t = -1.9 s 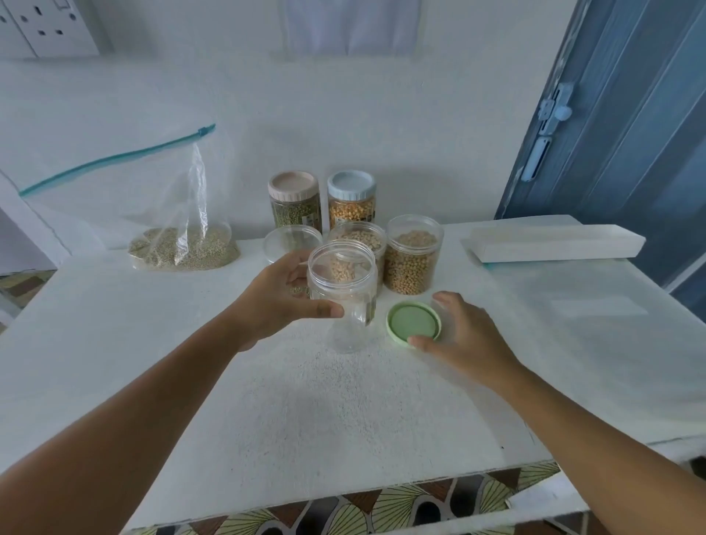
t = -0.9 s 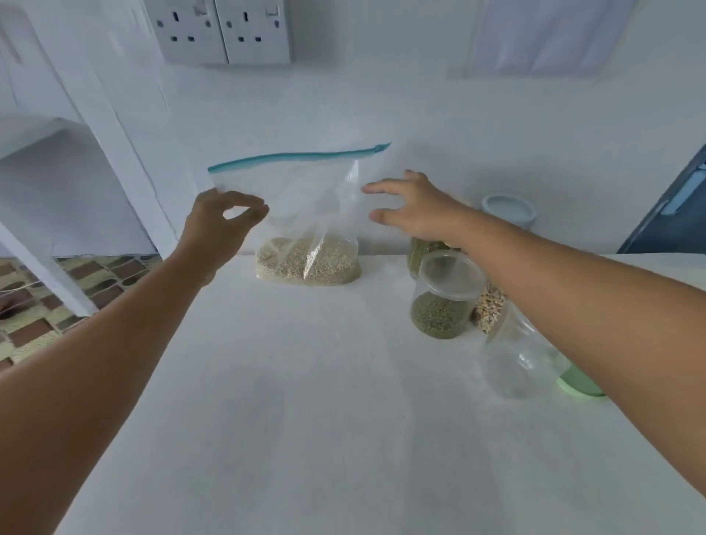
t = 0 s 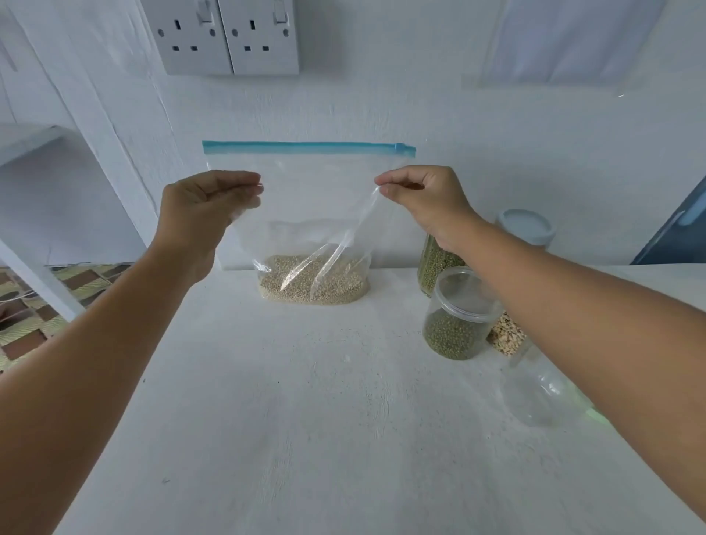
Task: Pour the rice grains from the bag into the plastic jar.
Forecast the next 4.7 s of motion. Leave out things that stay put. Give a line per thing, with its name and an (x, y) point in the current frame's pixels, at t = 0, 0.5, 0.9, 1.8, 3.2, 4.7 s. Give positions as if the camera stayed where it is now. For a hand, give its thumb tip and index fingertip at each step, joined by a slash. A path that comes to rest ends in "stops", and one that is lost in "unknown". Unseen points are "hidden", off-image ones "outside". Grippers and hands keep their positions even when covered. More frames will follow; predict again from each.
clear zip bag of rice with blue seal: (313, 226) (351, 267) (358, 282) (369, 288) (364, 287) (353, 287)
left hand: (254, 197)/(253, 181) (276, 195)/(278, 179) (278, 209)/(282, 190) (466, 176)/(460, 166) (277, 168)/(279, 158) (248, 170)/(271, 206)
right hand: (385, 191)/(381, 180) (437, 207)/(431, 194) (465, 198)/(462, 201) (472, 208)/(473, 205) (421, 197)/(421, 190) (424, 173)/(422, 185)

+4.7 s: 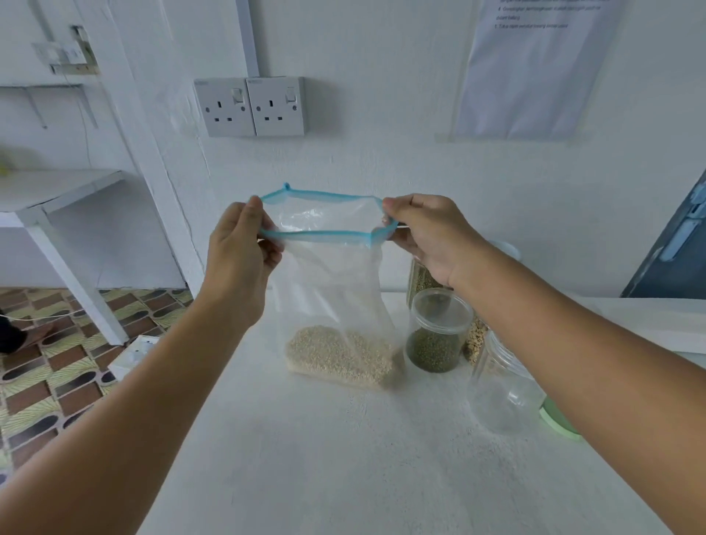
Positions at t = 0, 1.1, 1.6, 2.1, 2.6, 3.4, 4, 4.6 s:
clear zip bag of rice with blue seal: (334, 296) (349, 318) (357, 327) (353, 316) (332, 326) (337, 339) (333, 327) (335, 328)
left hand: (254, 203)/(266, 226) (328, 295)/(350, 284) (323, 334)/(322, 335) (292, 317)/(295, 309) (266, 300)/(276, 285) (248, 304)/(251, 310) (242, 267)/(229, 267) (243, 264)/(231, 276)
right hand: (385, 207)/(382, 216) (343, 219)/(341, 242) (401, 256)/(369, 245) (413, 258)/(387, 239) (388, 281)/(382, 265) (401, 287)/(394, 267) (415, 279)/(408, 253) (415, 284)/(408, 261)

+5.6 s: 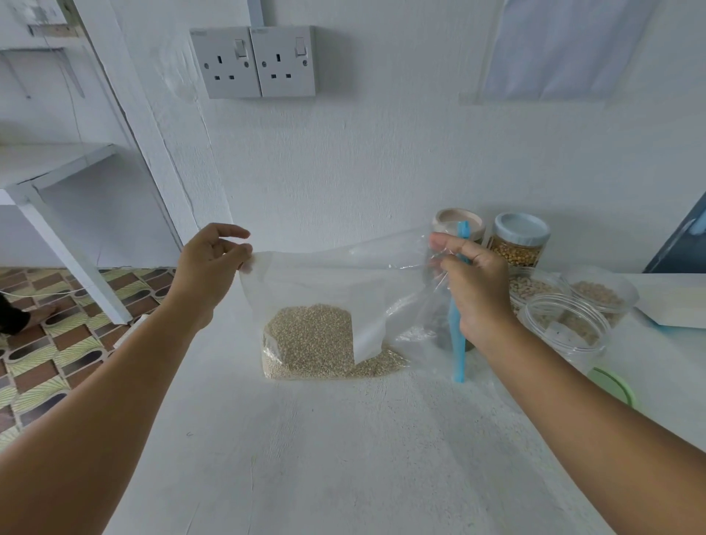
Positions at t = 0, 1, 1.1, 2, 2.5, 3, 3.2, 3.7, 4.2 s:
clear zip bag of rice with blue seal: (353, 310) (352, 309) (352, 309) (353, 309) (353, 309) (356, 311) (334, 303) (317, 303) (315, 305)
left hand: (245, 251)/(244, 240) (255, 250)/(238, 238) (255, 255)/(239, 238) (263, 262)/(245, 246) (247, 263)/(242, 256) (284, 299)/(288, 288) (261, 287)/(264, 275) (241, 292)/(250, 278) (251, 312)/(256, 299)
right hand: (444, 258)/(434, 235) (444, 261)/(433, 238) (444, 261)/(433, 238) (441, 262)/(431, 237) (442, 260)/(431, 236) (436, 263)/(423, 238) (422, 256)/(411, 236) (384, 298)/(375, 272) (383, 296)/(375, 277)

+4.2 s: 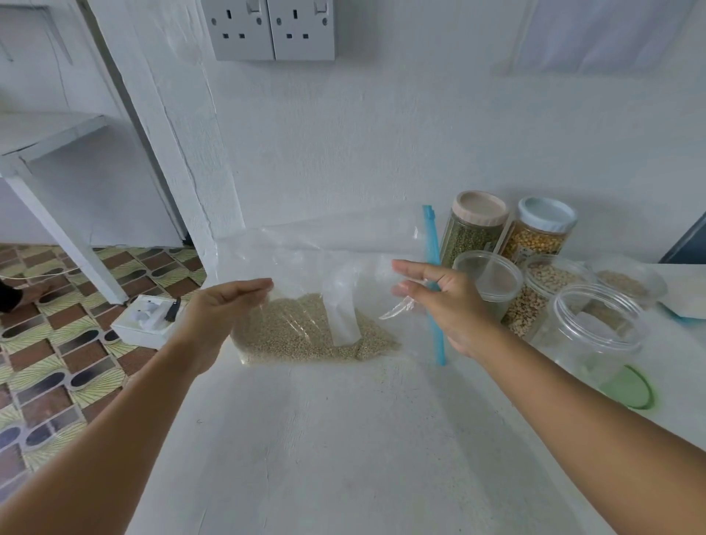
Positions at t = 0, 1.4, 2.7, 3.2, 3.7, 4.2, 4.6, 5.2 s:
clear zip bag of rice with blue seal: (331, 290) (490, 131) (533, 143) (534, 140) (524, 137) (528, 142) (538, 141) (537, 126)
left hand: (263, 297)/(267, 282) (375, 67)/(361, 43) (495, 23)/(479, 2) (496, 21)/outside (472, 26)/(464, 2) (478, 22)/(465, 2) (483, 14)/outside outside
right hand: (403, 282)/(396, 261) (640, 127)/(642, 89) (648, 177)/(653, 146) (637, 178)/(648, 145) (635, 172)/(641, 138) (639, 172)/(644, 140) (653, 174)/(662, 140) (659, 166)/(668, 131)

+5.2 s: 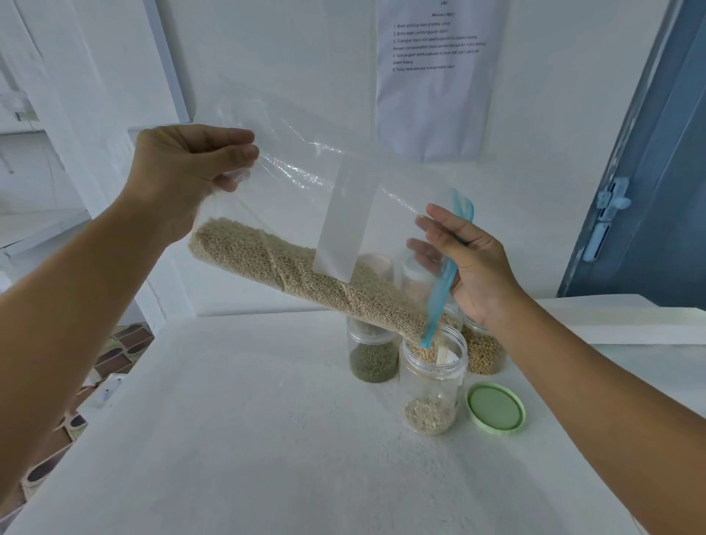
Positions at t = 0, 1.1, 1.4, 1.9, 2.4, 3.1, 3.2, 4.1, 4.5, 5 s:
left hand: (256, 157)/(251, 143) (246, 148)/(240, 134) (248, 148)/(242, 135) (253, 148)/(248, 135) (258, 144)/(251, 131) (258, 148)/(251, 135) (258, 147)/(251, 134) stops

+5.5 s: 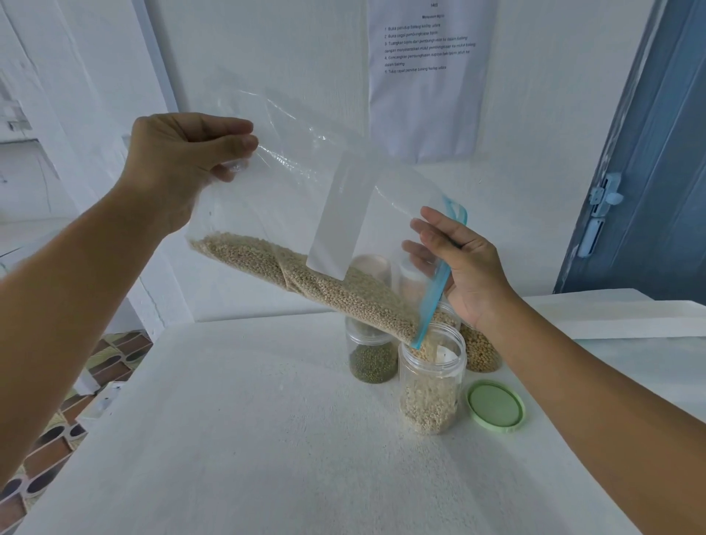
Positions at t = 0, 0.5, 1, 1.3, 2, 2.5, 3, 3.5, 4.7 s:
left hand: (252, 143)/(245, 130) (247, 136)/(240, 123) (255, 137)/(247, 121) (255, 135)/(248, 119) (252, 129)/(244, 116) (256, 132)/(249, 119) (261, 133)/(256, 118) (263, 129)/(257, 116) (260, 141)/(260, 125)

